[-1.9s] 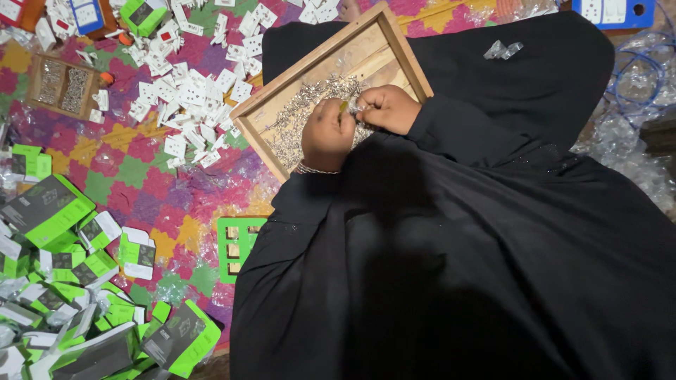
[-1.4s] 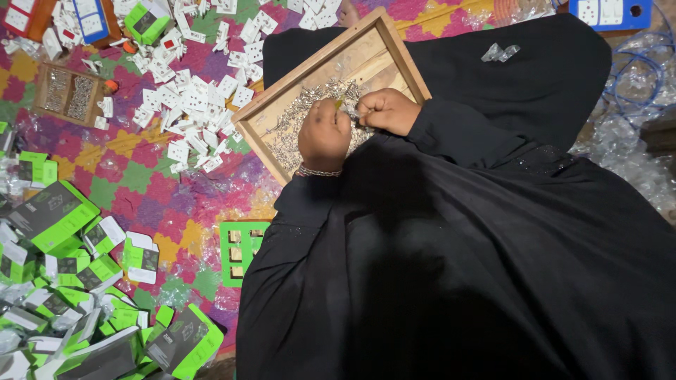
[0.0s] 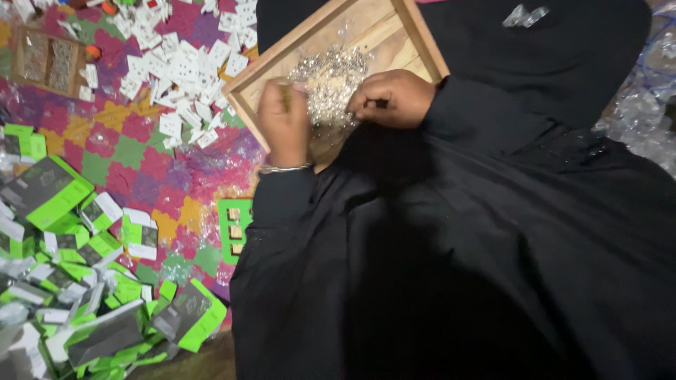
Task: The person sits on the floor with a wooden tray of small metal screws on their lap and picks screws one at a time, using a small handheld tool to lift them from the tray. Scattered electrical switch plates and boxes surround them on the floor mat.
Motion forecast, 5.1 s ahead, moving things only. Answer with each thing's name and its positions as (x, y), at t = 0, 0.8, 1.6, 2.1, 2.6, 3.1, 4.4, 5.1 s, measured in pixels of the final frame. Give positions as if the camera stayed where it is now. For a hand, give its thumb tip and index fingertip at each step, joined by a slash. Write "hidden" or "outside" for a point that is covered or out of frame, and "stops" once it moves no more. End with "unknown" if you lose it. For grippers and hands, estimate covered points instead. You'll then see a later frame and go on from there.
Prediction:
small yellow-handled screwdriver: (286, 93) hidden (367, 101) (401, 101) (409, 89) (353, 80) (330, 82) (336, 82)
left hand: (296, 85)/(293, 86) (328, 140)/(332, 136) (366, 103)/(374, 94) (398, 92)/(399, 92) (404, 89)/(407, 78) (365, 81)/(363, 77) (345, 74)/(343, 65) (350, 77)/(345, 77)
right hand: (362, 117)/(356, 110) (392, 180)/(364, 155) (432, 192)/(406, 185) (430, 195)/(402, 185) (429, 195)/(400, 184) (420, 166)/(399, 153) (352, 75)/(353, 77) (358, 79)/(359, 79)

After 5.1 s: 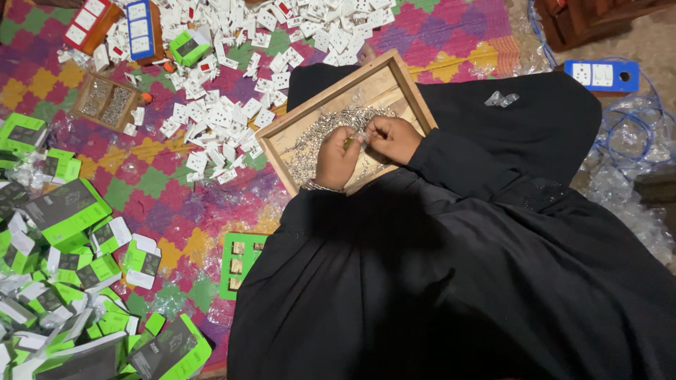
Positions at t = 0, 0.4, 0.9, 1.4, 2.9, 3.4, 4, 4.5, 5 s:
small yellow-handled screwdriver: (349, 140) (349, 143) (354, 146) (353, 145) (366, 135) (366, 134) (363, 132) (357, 136) (354, 136)
right hand: (367, 140)/(368, 140) (370, 138)/(368, 141) (369, 144)/(368, 145) (365, 142)/(364, 144) (375, 119)/(375, 121) (374, 129)/(371, 126) (371, 128)/(376, 131) (367, 147)/(375, 147) (369, 140)/(369, 141)

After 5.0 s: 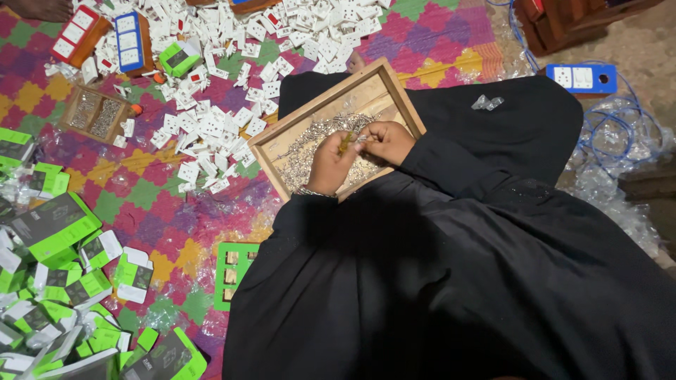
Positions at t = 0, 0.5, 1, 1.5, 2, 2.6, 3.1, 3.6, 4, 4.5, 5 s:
small yellow-handled screwdriver: (345, 142) (345, 145) (348, 139) (343, 145) (338, 145) (208, 173) (272, 155) (332, 139) (339, 129) (347, 115) (216, 173)
left hand: (356, 145)/(354, 141) (352, 148)/(352, 144) (347, 146)/(343, 139) (345, 148)/(343, 143) (340, 143)/(340, 136) (222, 179)/(215, 165) (318, 201)/(315, 200) (322, 144)/(325, 137) (350, 114)/(350, 102) (337, 120)/(335, 114) (220, 176)/(215, 178)
right hand: (360, 146)/(360, 147) (362, 146)/(363, 150) (371, 152)/(373, 154) (365, 143)/(365, 144) (363, 153)/(363, 151) (375, 207)/(361, 204) (388, 219)/(361, 204) (383, 217)/(363, 204) (384, 207)/(361, 198) (382, 201)/(363, 197) (377, 204)/(357, 200)

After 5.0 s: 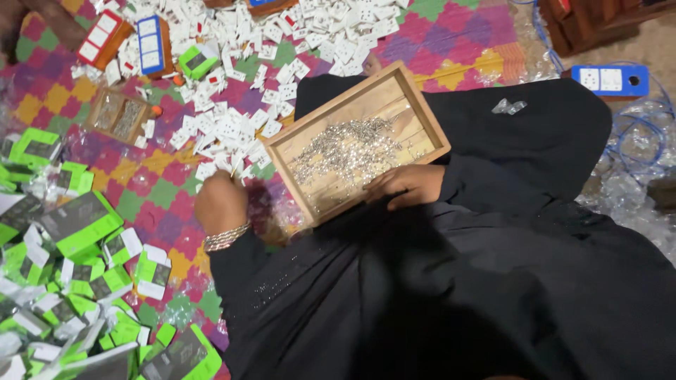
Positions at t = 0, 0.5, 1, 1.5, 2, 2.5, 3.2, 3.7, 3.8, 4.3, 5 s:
small yellow-handled screwdriver: (232, 175) (309, 149) (395, 160) (361, 152) (352, 151) (359, 155) (369, 150) (376, 146) stops
left hand: (236, 178)/(231, 180) (309, 156)/(304, 150) (386, 162)/(389, 155) (369, 155)/(365, 153) (366, 153)/(365, 144) (368, 154)/(367, 153) (368, 155)/(370, 144) (372, 155)/(375, 139) (373, 154)/(375, 139) stops
right hand: (391, 209)/(371, 204) (395, 215)/(372, 205) (396, 224)/(382, 215) (386, 203)/(375, 195) (374, 152)/(374, 149) (381, 153)/(382, 154) (389, 132)/(388, 138) (392, 126)/(391, 132) (391, 126)/(389, 132) (389, 133)/(385, 132) (392, 135)/(387, 132)

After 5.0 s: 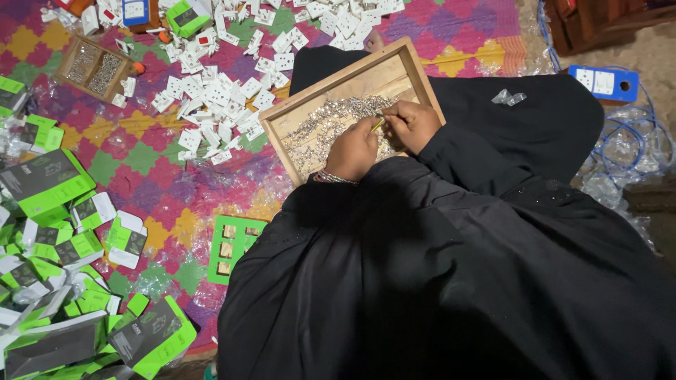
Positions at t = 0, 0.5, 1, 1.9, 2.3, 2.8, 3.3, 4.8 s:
small yellow-handled screwdriver: (377, 123) (377, 126) (379, 119) (362, 127) (361, 125) (365, 124) stops
right hand: (391, 117)/(386, 114) (385, 121)/(381, 119) (386, 118)/(388, 121) (375, 139)/(383, 142) (376, 133)/(378, 133) (381, 125)/(382, 127) (380, 127)/(385, 133) (376, 126)/(377, 126)

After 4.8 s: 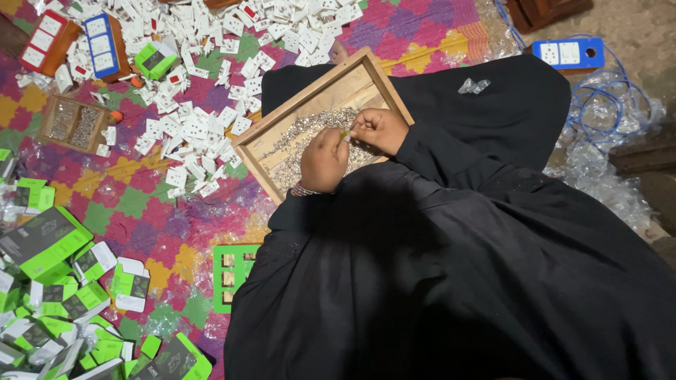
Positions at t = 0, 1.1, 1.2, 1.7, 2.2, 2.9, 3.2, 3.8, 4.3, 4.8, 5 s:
small yellow-handled screwdriver: (344, 135) (302, 138) (276, 138) (191, 181) (236, 160) (298, 132) (324, 121) (320, 122) (316, 123) (303, 195) (334, 189)
left hand: (346, 138)/(344, 130) (312, 134)/(310, 130) (285, 136)/(279, 131) (199, 188)/(189, 177) (308, 147)/(314, 123) (327, 133)/(328, 129) (331, 125)/(319, 126) (361, 116)/(360, 114) (315, 123)/(312, 113) (305, 204)/(298, 194) (329, 192)/(330, 189)
right hand: (353, 133)/(353, 133) (372, 119)/(369, 118) (372, 123)/(370, 122) (375, 206)/(350, 196) (380, 207)/(354, 196) (376, 210)/(352, 197) (374, 208)/(351, 196) (374, 205)/(355, 192) (376, 205)/(353, 192) (377, 206)/(358, 199) (380, 204)/(361, 197)

